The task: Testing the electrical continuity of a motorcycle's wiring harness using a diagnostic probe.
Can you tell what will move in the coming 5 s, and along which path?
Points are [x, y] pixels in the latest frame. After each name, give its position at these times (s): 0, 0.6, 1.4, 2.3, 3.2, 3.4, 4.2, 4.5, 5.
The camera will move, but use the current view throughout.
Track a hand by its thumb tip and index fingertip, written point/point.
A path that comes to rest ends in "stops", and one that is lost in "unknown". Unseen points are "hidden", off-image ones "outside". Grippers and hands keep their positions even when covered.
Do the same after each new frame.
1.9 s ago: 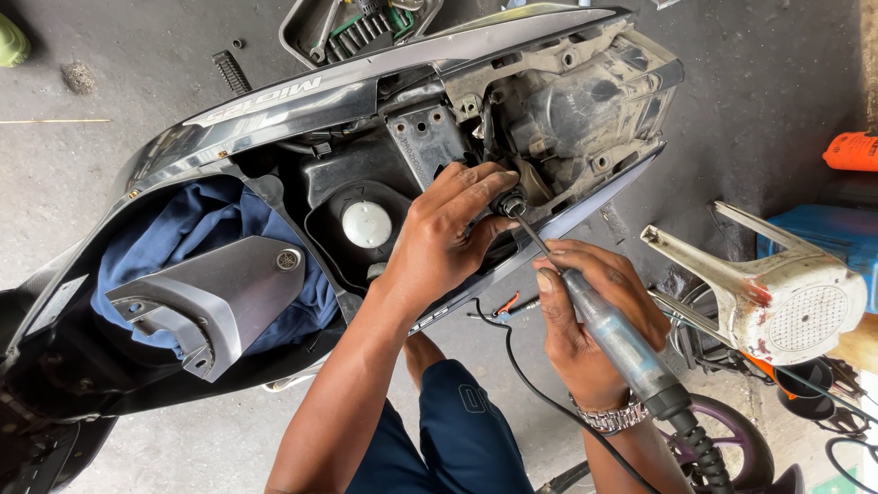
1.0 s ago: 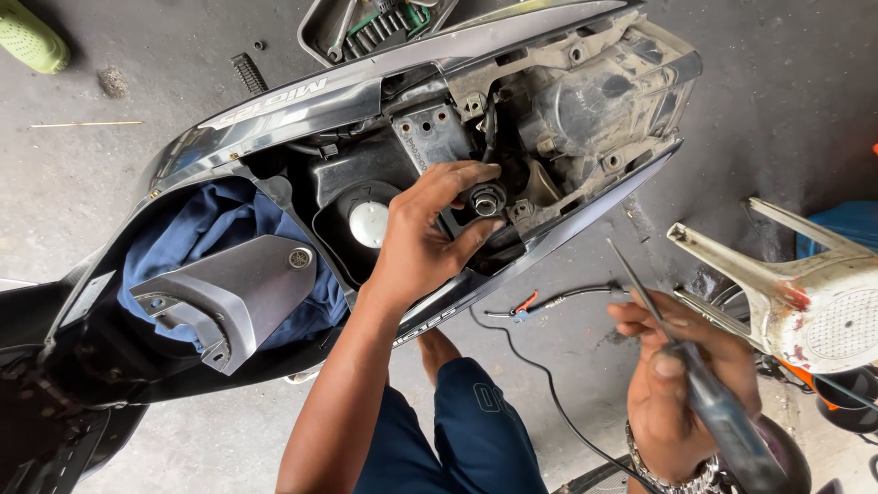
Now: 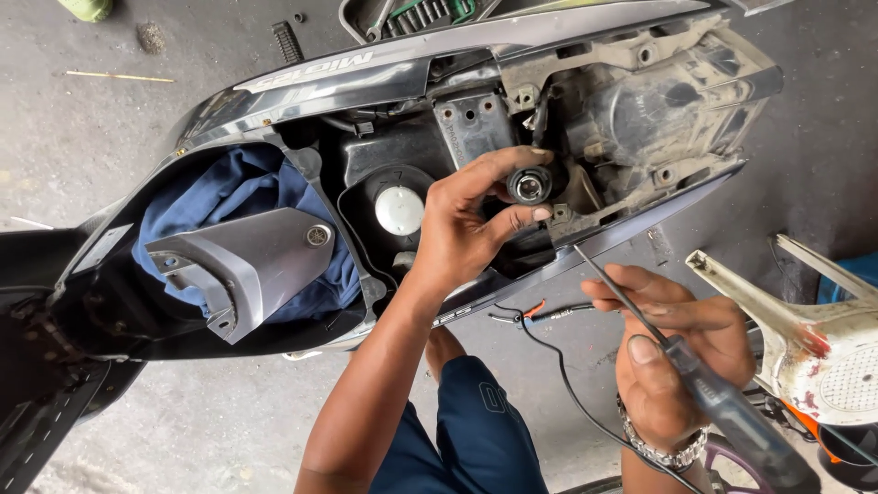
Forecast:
clear-handled test probe with black cord: [708, 387] [730, 345] [694, 357] [673, 419] [677, 381] [664, 388] [679, 387] [675, 376] [671, 375]
round black bulb socket: [530, 184] [520, 186] [530, 189] [521, 196] [516, 140] [528, 156] [559, 210] stops
left hand: [548, 212]/[541, 159] [538, 219]/[521, 156] [541, 212]/[537, 158] [536, 217]/[524, 166] [515, 154]/[513, 165] [545, 189]/[525, 135] [561, 219]/[558, 181] stops
right hand: [641, 343]/[657, 318] [653, 272]/[672, 263] [607, 306]/[616, 292] [645, 427]/[650, 342] [651, 378]/[670, 327] [650, 332]/[605, 325] [622, 368]/[659, 336] [617, 349]/[652, 324] [606, 346]/[650, 321]

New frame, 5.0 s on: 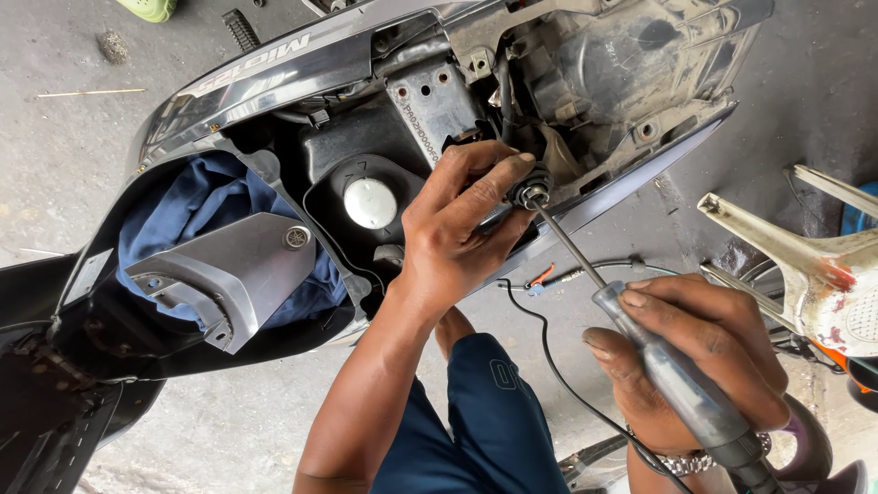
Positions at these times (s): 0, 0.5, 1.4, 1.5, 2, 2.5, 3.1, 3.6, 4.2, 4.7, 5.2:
clear-handled test probe with black cord: [658, 357] [652, 355] [657, 346] [658, 345] [661, 344] [671, 351] [665, 342] [665, 343] [752, 408] [711, 362] [649, 385]
round black bulb socket: [530, 189] [532, 192] [534, 195] [534, 194] [537, 193] [539, 192] [541, 191] [541, 192] [470, 174] [468, 198] [468, 198]
left hand: [530, 191]/[523, 158] [533, 193]/[527, 165] [535, 190]/[530, 168] [536, 191]/[531, 169] [538, 191]/[533, 167] [539, 188]/[534, 165] [539, 186]/[535, 169] [543, 190]/[536, 169] [487, 192]/[460, 149] [489, 286]/[467, 271] [461, 404]/[456, 388]
right hand: [588, 331]/[633, 299] [582, 327]/[631, 303] [595, 315]/[640, 296] [597, 309]/[639, 296] [605, 308]/[645, 293] [609, 312]/[652, 297] [607, 303]/[650, 290] [610, 304]/[649, 291] [795, 419]/[728, 405] [735, 383]/[697, 363] [627, 376]/[622, 367]

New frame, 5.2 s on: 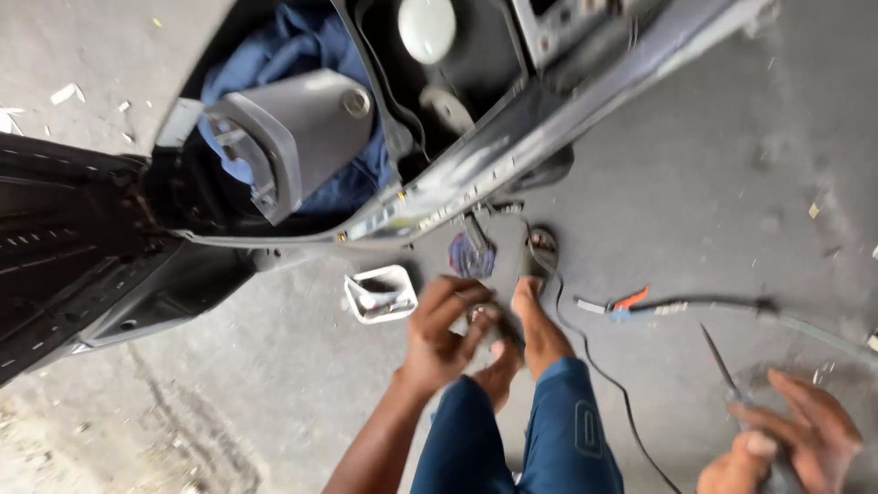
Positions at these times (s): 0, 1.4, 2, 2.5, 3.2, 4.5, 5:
clear-handled test probe with black cord: [766, 446] [401, 188] [401, 188] [452, 194] [517, 30] [519, 93] [520, 100]
small black wire connector: hidden [423, 1] outside outside hidden outside outside
left hand: [491, 311]/[490, 293] [413, 31]/[404, 13] outside outside outside outside outside
right hand: [733, 414]/[727, 402] [388, 50]/[372, 27] [362, 160]/[346, 138] [372, 138]/[376, 133] outside [423, 38]/[453, 29] [424, 48]/[457, 39]

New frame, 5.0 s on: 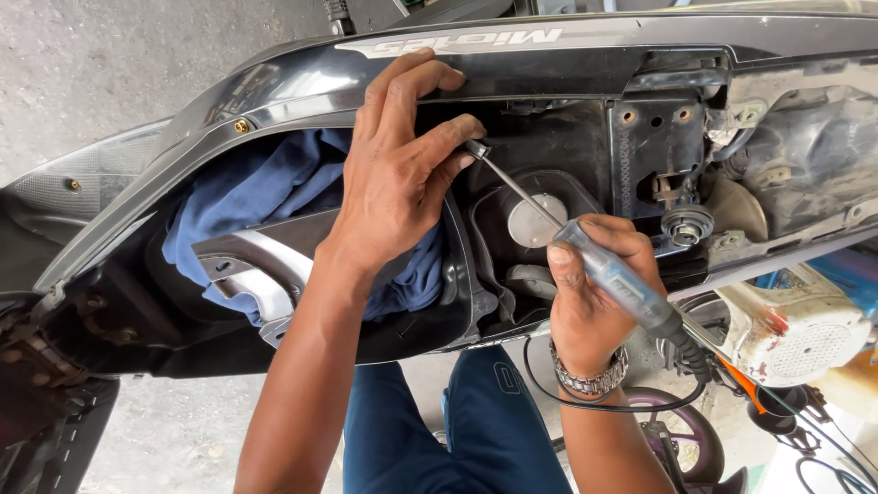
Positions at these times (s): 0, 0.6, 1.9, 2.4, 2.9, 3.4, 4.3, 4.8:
clear-handled test probe with black cord: [599, 261] [602, 257] [606, 235] [604, 236] [604, 235] [598, 235] [596, 227] [593, 229]
small black wire connector: [476, 147] [473, 145] [489, 142] stops
left hand: [474, 148]/[477, 132] [473, 142]/[475, 131] [484, 145]/[484, 130] [486, 147]/[488, 129] [485, 154]/[489, 129] stops
right hand: [559, 246]/[586, 235] [559, 240]/[583, 231] [582, 224]/[589, 218] [582, 226]/[592, 215] [580, 224]/[589, 217] stops

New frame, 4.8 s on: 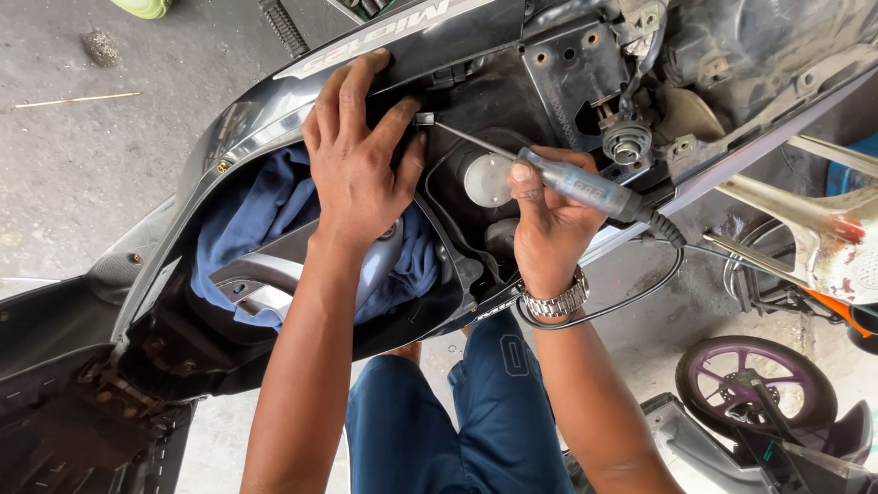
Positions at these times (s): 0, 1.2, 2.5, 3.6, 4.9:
left hand: [419, 133]/[418, 105] [411, 146]/[415, 109] [454, 217]/[439, 195] [455, 181]/[437, 174] [375, 200]/[359, 145]

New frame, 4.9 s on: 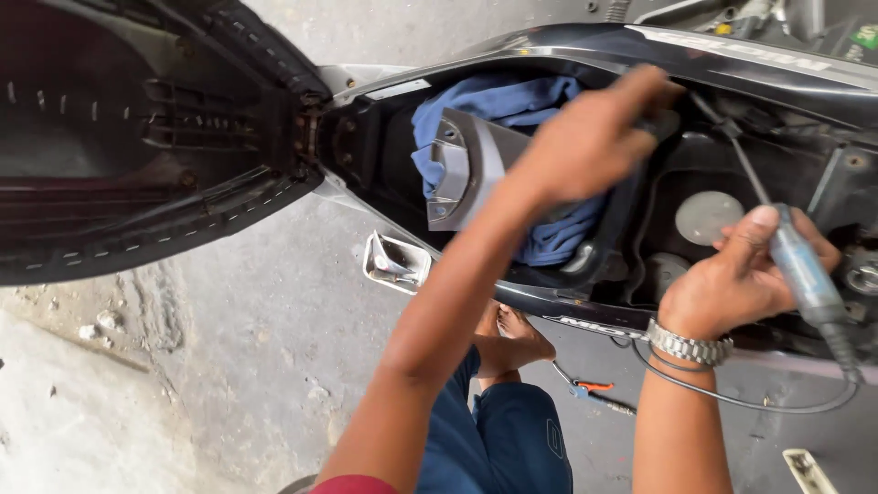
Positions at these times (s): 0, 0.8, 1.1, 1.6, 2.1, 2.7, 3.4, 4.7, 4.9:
left hand: [640, 140]/[674, 95] [510, 216]/[509, 194] [555, 234]/[554, 217] [549, 230]/[549, 231] [544, 228]/[544, 236] [548, 226]/[544, 240] [556, 222]/[554, 223] [704, 159]/[708, 117] [716, 161]/[706, 115]

